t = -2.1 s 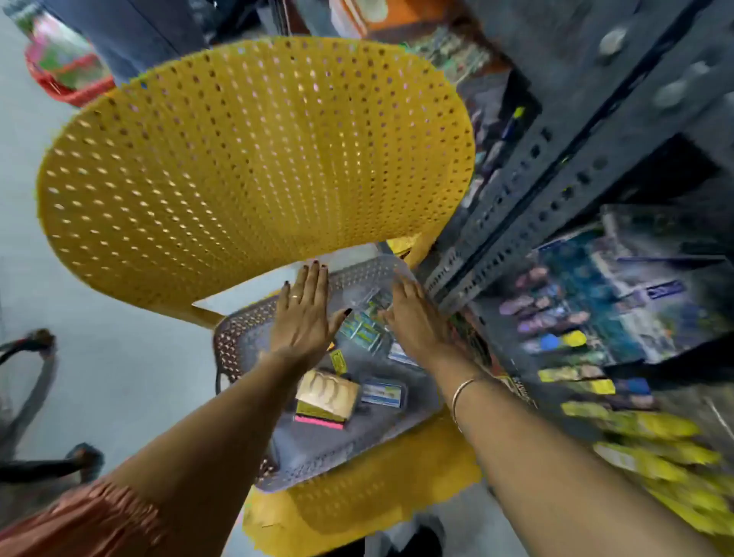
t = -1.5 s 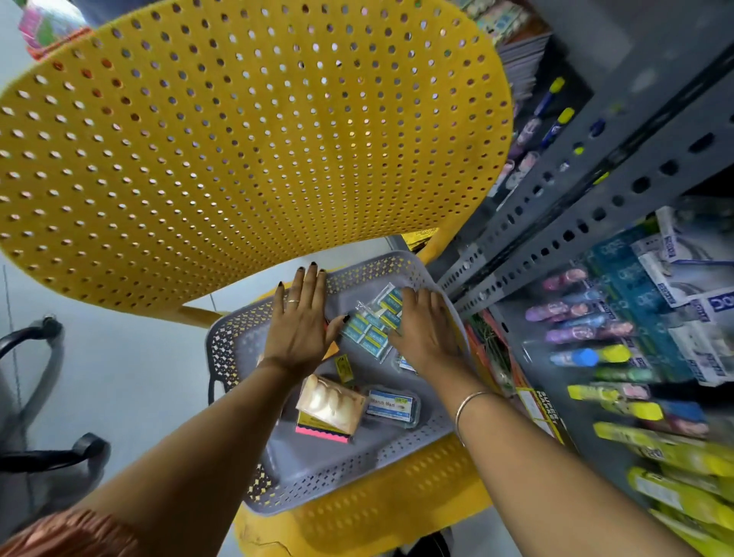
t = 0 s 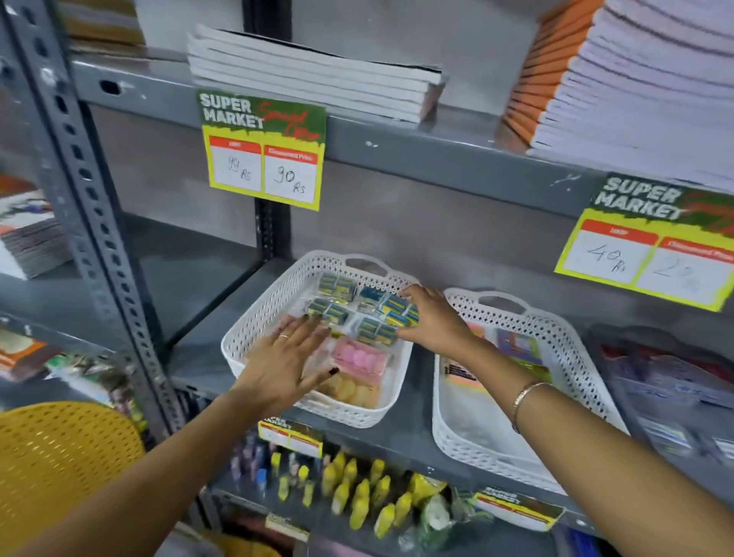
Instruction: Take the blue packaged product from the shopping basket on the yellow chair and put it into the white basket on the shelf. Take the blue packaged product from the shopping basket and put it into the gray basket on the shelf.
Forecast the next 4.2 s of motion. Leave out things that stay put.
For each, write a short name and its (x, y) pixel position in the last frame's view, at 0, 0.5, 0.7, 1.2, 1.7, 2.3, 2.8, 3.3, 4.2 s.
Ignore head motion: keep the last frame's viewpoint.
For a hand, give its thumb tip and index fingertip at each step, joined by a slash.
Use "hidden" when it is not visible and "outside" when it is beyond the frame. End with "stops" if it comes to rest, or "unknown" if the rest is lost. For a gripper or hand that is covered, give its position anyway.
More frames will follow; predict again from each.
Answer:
blue-green striped eraser pack: (398, 310) (371, 321) (368, 325) (367, 327) (374, 329) stops
clear box with blue-white label: outside outside outside outside outside outside outside outside (316, 341)
left hand: (337, 366)/(330, 320) (337, 368)/(330, 342) (336, 369)/(332, 338) (334, 369)/(331, 335) (294, 362)/(276, 311) outside outside outside (280, 437)/(260, 390)
right hand: (398, 332)/(403, 295) (378, 336)/(382, 303) (377, 342)/(377, 313) (377, 344)/(378, 321) (337, 297)/(339, 288) outside outside outside (323, 365)/(331, 325)

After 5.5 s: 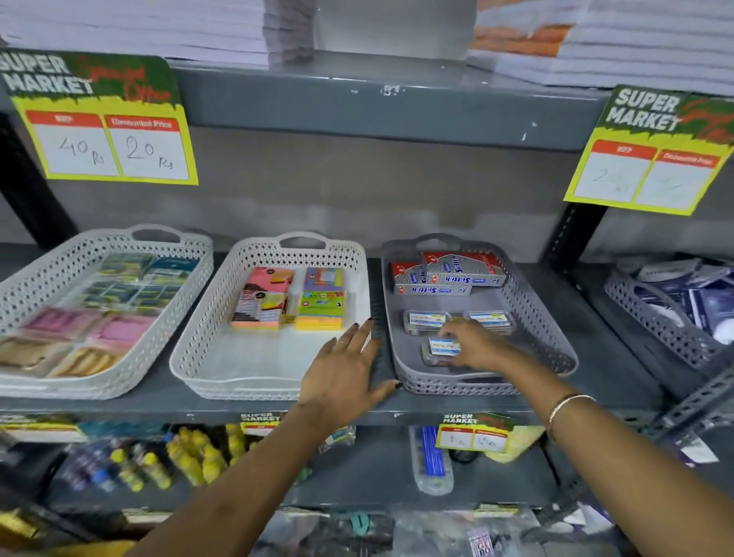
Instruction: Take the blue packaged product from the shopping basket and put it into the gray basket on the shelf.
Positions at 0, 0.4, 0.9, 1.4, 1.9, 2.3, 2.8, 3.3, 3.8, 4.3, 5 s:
clear box with blue-white label: outside outside outside outside outside outside outside outside (190, 278) (483, 310) (502, 348)
left hand: (396, 375)/(378, 328) (397, 376)/(378, 329) (398, 374)/(380, 326) (152, 377)/(146, 361) outside outside outside outside (103, 367)/(99, 322) (437, 368)/(409, 330) (463, 367)/(444, 327)
right hand: (452, 362)/(441, 335) (444, 367)/(430, 344) (429, 345)/(424, 315) (183, 282)/(173, 275) outside outside outside outside (196, 303)/(202, 262) (474, 331)/(484, 307) (513, 361)/(493, 338)

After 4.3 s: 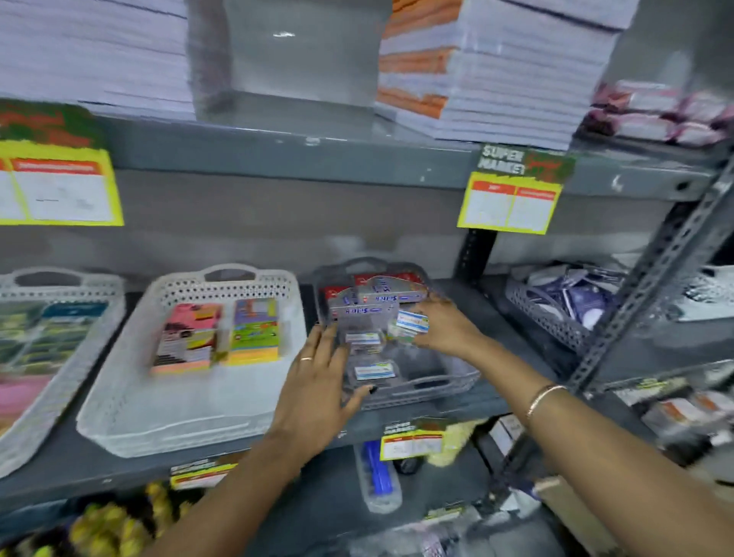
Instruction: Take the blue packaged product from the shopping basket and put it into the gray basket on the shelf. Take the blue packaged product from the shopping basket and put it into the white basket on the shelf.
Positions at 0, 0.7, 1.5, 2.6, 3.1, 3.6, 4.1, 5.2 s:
clear box with blue-white label: (411, 323) (430, 355) (430, 358) (435, 360) hidden hidden hidden hidden
left hand: (375, 382)/(346, 349) (398, 377)/(378, 343) (398, 378)/(377, 348) (373, 369)/(349, 334) outside outside outside outside
right hand: (405, 343)/(411, 321) (441, 367)/(422, 348) (437, 369)/(423, 346) (395, 328)/(383, 309) outside outside outside outside

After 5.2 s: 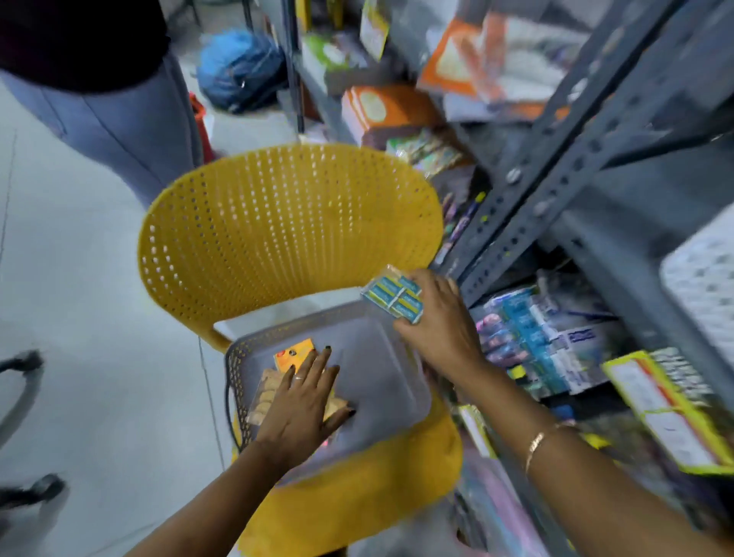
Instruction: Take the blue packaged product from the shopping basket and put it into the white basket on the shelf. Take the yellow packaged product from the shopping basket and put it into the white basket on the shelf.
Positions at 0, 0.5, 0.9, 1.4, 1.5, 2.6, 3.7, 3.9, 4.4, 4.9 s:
blue-green striped eraser pack: (396, 296) outside outside outside outside outside hidden hidden hidden hidden
yellow biscuit-pattern pack: (333, 404) (333, 404) (333, 404) (333, 404) (333, 404) (333, 404) (333, 404) (312, 403) (352, 351) (645, 114)
left hand: (357, 395)/(335, 372) (719, 286)/(603, 232) outside outside outside outside (311, 459)/(290, 425) (308, 460)/(288, 425) (318, 438)/(301, 398) (479, 267)/(456, 224)
right hand: (404, 314)/(412, 276) outside outside outside outside outside (327, 430)/(326, 402) (327, 416)/(327, 392) (358, 365)/(371, 341) (666, 129)/(645, 134)

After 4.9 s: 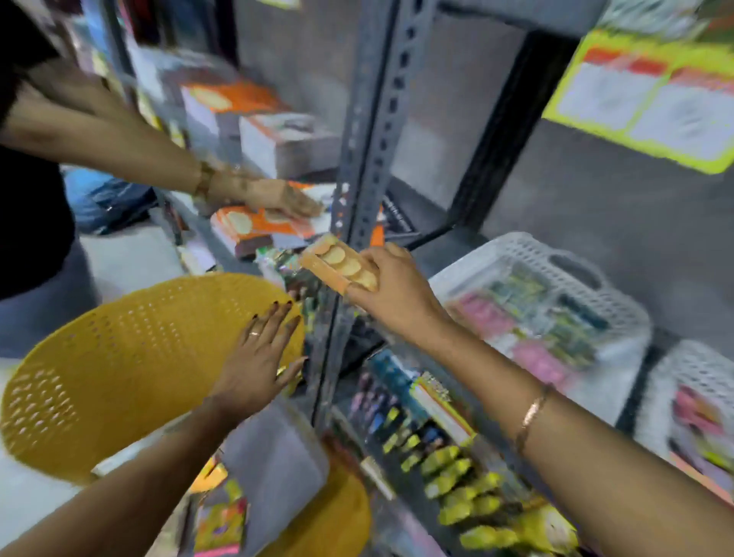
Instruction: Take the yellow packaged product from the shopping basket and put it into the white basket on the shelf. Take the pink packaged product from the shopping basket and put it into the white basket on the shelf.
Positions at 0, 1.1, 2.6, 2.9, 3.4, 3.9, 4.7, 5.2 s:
yellow biscuit-pattern pack: (341, 265) (467, 315) hidden hidden hidden (464, 317) stops
yellow and pink packet: (220, 526) (220, 526) (220, 526) hidden hidden hidden (696, 469) outside
left hand: (307, 350)/(293, 321) (415, 321)/(421, 287) unknown
right hand: (332, 282)/(354, 268) (463, 326)/(473, 309) unknown

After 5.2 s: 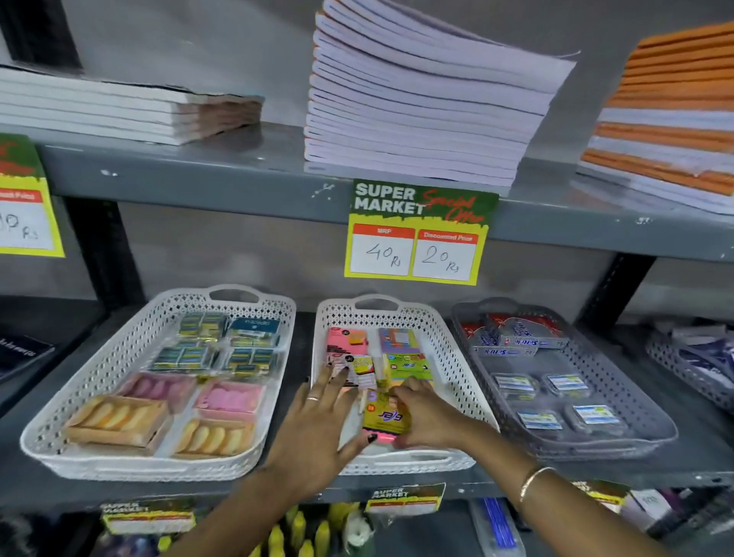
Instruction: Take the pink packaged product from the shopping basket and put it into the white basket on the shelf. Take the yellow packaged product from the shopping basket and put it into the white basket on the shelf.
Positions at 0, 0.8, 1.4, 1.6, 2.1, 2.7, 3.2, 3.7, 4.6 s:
yellow and pink packet: (385, 415) (367, 426) (352, 431) stops
tan biscuit-pattern pack: outside outside outside outside outside outside outside outside (193, 426)
left hand: (367, 429)/(352, 396) (378, 439)/(356, 413) (163, 442)/(123, 402) outside outside outside outside outside (150, 452)/(155, 408)
right hand: (389, 446)/(390, 394) (371, 451)/(361, 393) (237, 389)/(223, 365) (29, 531)/(20, 506) outside outside outside outside (188, 452)/(217, 400)

